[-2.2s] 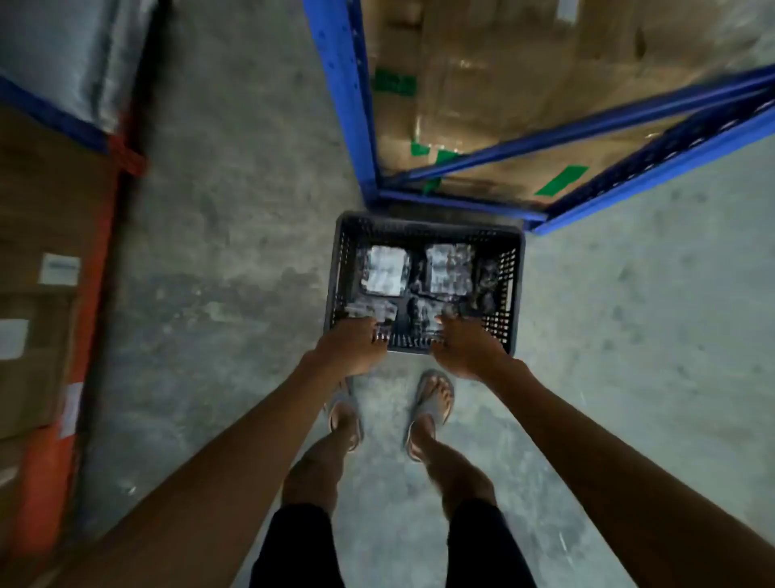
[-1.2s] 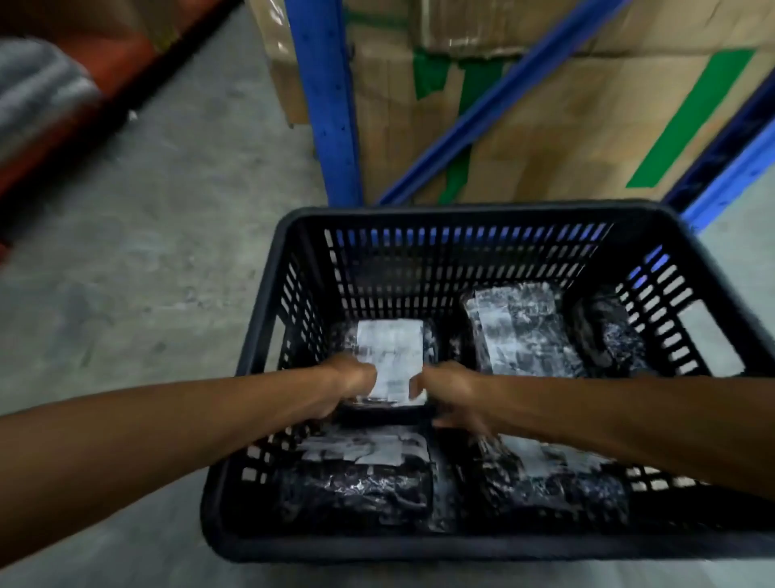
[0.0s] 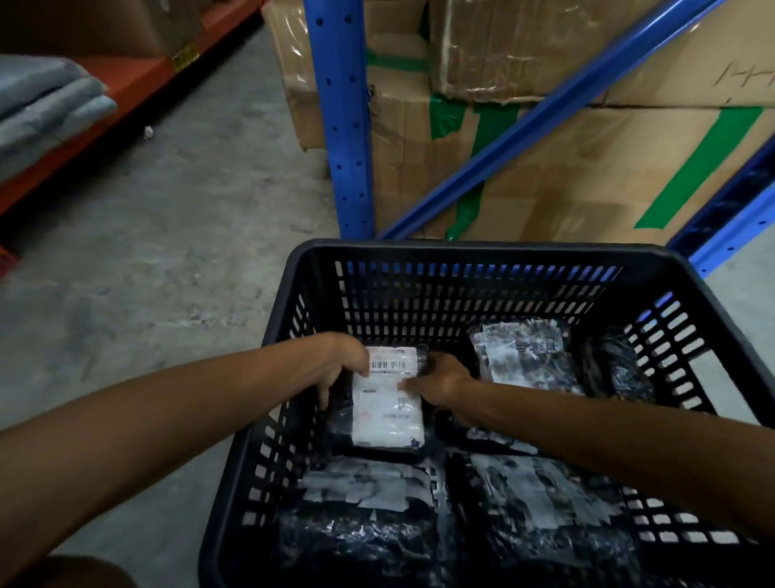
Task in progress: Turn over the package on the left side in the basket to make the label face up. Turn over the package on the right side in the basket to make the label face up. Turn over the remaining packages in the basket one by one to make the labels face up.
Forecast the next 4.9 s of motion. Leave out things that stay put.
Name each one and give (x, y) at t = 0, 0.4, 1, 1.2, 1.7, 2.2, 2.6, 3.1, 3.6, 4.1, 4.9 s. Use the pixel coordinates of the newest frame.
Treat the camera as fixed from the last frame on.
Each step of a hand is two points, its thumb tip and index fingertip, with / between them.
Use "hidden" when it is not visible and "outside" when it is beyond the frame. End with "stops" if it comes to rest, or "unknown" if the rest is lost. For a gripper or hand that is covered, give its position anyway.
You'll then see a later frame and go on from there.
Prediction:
black wrapped package with white label: (385, 398) (388, 405) (386, 419) (386, 419) hidden hidden hidden hidden hidden hidden hidden
black wrapped package with large white label: (361, 515) (361, 515) (374, 499) (376, 469) (439, 426) (393, 391) (383, 382) (379, 372) (379, 372) hidden hidden
black package with barcode and QR label: (526, 364) (526, 364) (526, 364) (526, 364) (526, 364) (526, 364) (526, 364) (526, 364) (525, 370) (455, 404) (386, 366)
left hand: (359, 377)/(348, 361) (361, 401)/(360, 387) (312, 532)/(317, 507) (321, 493)/(339, 465) (377, 337)/(382, 369) (345, 378)/(330, 358) (365, 367)/(334, 344) (498, 430)/(505, 340) (504, 410)/(515, 352) (428, 302)/(426, 336) (354, 363)/(367, 328)
right hand: (394, 386)/(412, 372) (428, 406)/(422, 392) (403, 538)/(375, 491) (385, 497)/(374, 462) (460, 377)/(444, 385) (406, 373)/(412, 356) (404, 369)/(434, 332) (565, 430)/(552, 357) (573, 415)/(546, 356) (501, 381)/(485, 361) (415, 362)/(410, 352)

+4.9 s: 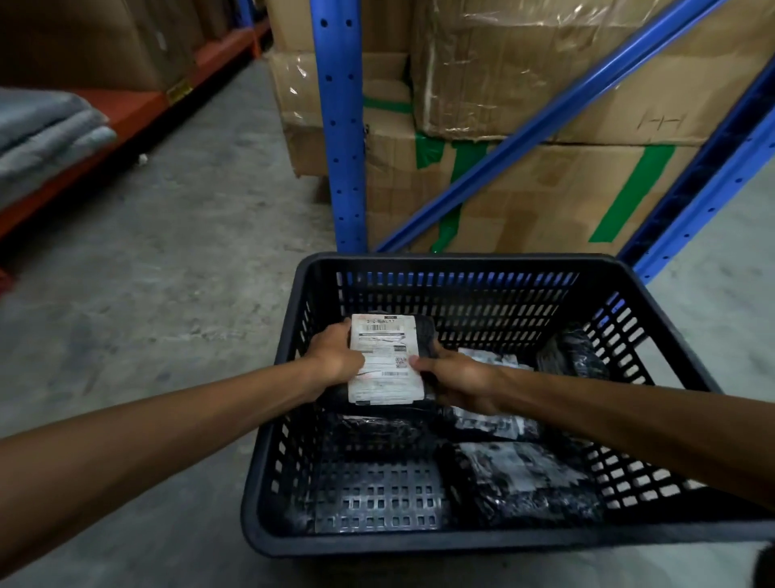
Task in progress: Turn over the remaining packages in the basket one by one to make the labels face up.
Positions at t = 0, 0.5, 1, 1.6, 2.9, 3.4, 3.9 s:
small black package with barcode label: (490, 394) (498, 390) (494, 387) (530, 389) (503, 386) (505, 397) hidden
black package with overlapping white labels: (523, 483) (523, 483) (523, 483) (523, 483) (523, 483) (532, 468) (534, 378)
left hand: (356, 360)/(365, 330) (499, 395)/(482, 371) (469, 395)/(441, 370) (508, 387)/(484, 375) (496, 434)/(489, 417) (507, 437)/(502, 444) (514, 361)/(502, 352)
right hand: (409, 358)/(403, 352) (527, 404)/(523, 402) (500, 414)/(542, 401) (548, 395)/(557, 373) (521, 413)/(516, 402) (583, 505)/(560, 477) (553, 344)/(560, 363)

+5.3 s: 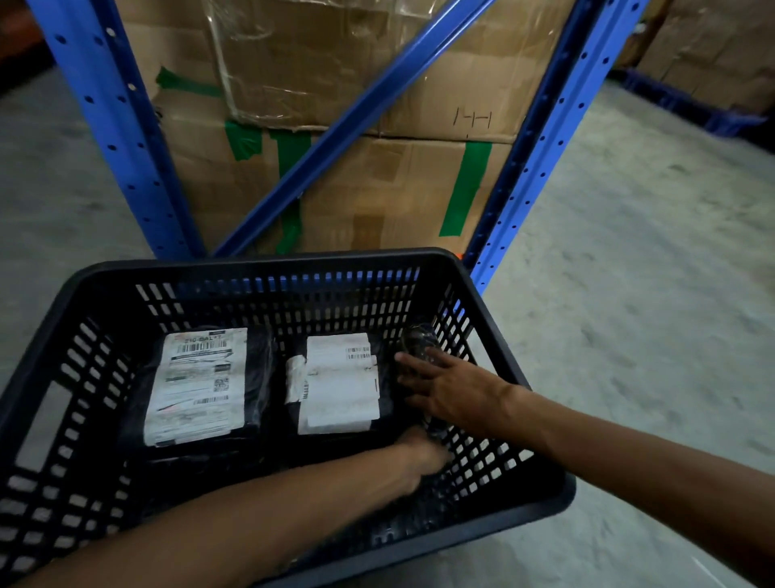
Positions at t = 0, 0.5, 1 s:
crinkled black package with worn label: (424, 376) (433, 396) (380, 378)
left hand: (457, 453)/(438, 434) (443, 430)/(425, 450) (332, 381)/(307, 342)
right hand: (436, 406)/(405, 391) (448, 409)/(420, 393) (385, 282)/(384, 312)

